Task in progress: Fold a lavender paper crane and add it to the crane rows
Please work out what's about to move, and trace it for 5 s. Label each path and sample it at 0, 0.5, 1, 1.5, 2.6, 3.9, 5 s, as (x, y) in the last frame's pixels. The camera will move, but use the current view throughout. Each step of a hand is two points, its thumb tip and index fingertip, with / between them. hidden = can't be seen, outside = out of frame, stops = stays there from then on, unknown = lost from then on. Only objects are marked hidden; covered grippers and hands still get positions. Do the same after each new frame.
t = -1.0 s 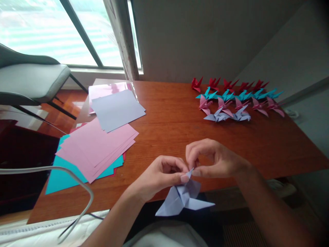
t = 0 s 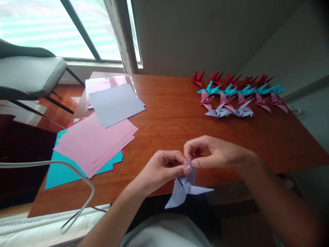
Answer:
lavender paper crane: (185, 187) (185, 178) (186, 178) (187, 176) (190, 170) (193, 167) (197, 175)
left hand: (194, 171)/(189, 171) (191, 164)/(187, 166) (192, 165)/(188, 165) (192, 165)/(186, 163) (181, 157)/(184, 157) (180, 158)/(184, 156) (182, 158)/(181, 164)
right hand: (192, 169)/(190, 167) (190, 159)/(186, 159) (190, 160)/(187, 161) (191, 157)/(186, 162) (191, 155)/(186, 156) (189, 156)/(187, 158) (190, 160)/(190, 164)

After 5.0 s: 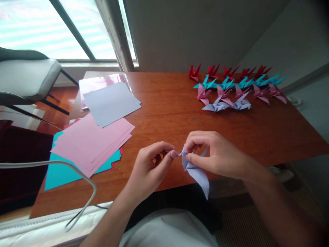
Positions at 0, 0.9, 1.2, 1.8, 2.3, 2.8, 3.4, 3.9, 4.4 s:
lavender paper crane: (193, 169) (195, 172) (197, 173) (201, 170) (198, 176) (195, 171) (201, 167) (198, 171) (197, 168)
left hand: (178, 153)/(178, 160) (181, 157)/(179, 166) (179, 158)/(181, 161) (175, 158)/(179, 164) (183, 157)/(180, 167) (182, 156)/(181, 164) (179, 156)/(175, 167) (179, 157)/(186, 156) (183, 157)/(184, 156)
right hand: (186, 155)/(186, 159) (184, 155)/(188, 163) (187, 152)/(195, 162) (190, 150)/(197, 160) (187, 154)/(189, 163) (185, 153)/(189, 160) (192, 149)/(195, 159) (189, 151)/(195, 160) (189, 149)/(192, 157)

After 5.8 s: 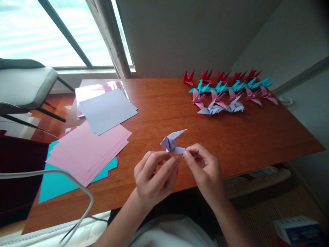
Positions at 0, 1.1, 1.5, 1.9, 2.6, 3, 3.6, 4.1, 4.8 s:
lavender paper crane: (172, 144) (174, 148) (177, 149) (182, 156) (180, 157) (181, 155) (180, 147) (210, 133) (256, 102)
left hand: (172, 162)/(177, 162) (171, 152)/(169, 160) (173, 153)/(170, 161) (179, 164)/(177, 170) (169, 162)/(168, 168) (167, 159)/(166, 169) (169, 153)/(170, 159) (170, 153)/(175, 158) (175, 151)/(179, 159)
right hand: (185, 153)/(184, 159) (189, 155)/(187, 157) (196, 145)/(186, 149) (190, 144)/(189, 150) (197, 143)/(199, 150) (196, 145)/(198, 149) (194, 158)/(194, 153) (228, 136)/(226, 137) (268, 105)/(266, 104)

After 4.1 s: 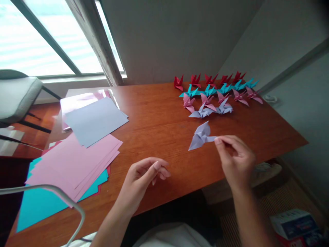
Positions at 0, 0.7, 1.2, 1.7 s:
lavender paper crane: (202, 137) (244, 103) (239, 104) (237, 105)
right hand: (218, 140)/(216, 141) (254, 105)/(253, 105) (248, 106)/(247, 106) (247, 106)/(247, 106)

